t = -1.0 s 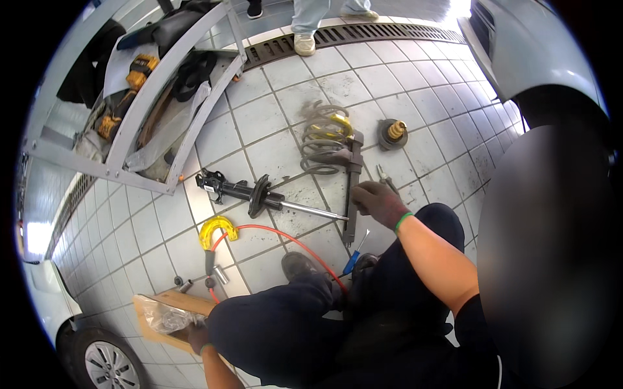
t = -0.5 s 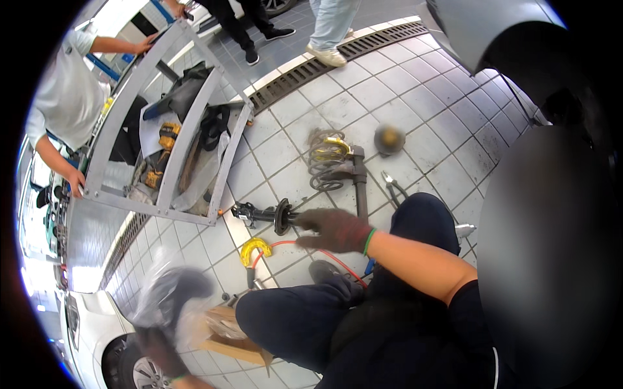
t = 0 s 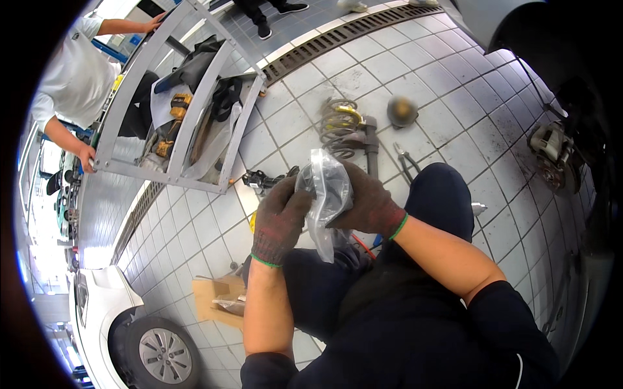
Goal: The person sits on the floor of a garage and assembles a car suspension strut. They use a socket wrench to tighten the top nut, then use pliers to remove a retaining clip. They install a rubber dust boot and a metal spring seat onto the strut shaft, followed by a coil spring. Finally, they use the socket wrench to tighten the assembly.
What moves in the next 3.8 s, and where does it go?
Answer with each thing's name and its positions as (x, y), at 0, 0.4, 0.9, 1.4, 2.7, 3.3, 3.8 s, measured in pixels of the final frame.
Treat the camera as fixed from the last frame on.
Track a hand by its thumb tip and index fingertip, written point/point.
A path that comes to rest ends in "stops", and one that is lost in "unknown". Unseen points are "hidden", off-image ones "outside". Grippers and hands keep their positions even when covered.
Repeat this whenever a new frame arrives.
clear plastic bag with black rubber dust boot: (324, 194) (305, 204) (299, 215) (297, 196) (302, 215) (276, 228) (304, 212)
left hand: (305, 196)/(304, 183) (305, 232)/(285, 206) (279, 229)/(274, 196) (316, 232)/(296, 221) (288, 208)/(282, 201) (213, 221)/(213, 218) (283, 244)/(283, 234)
right hand: (322, 223)/(328, 162) (307, 226)/(314, 178) (312, 234)/(316, 181) (300, 220)/(320, 177) (316, 227)/(313, 193) (334, 275)/(344, 266) (334, 242)/(327, 192)

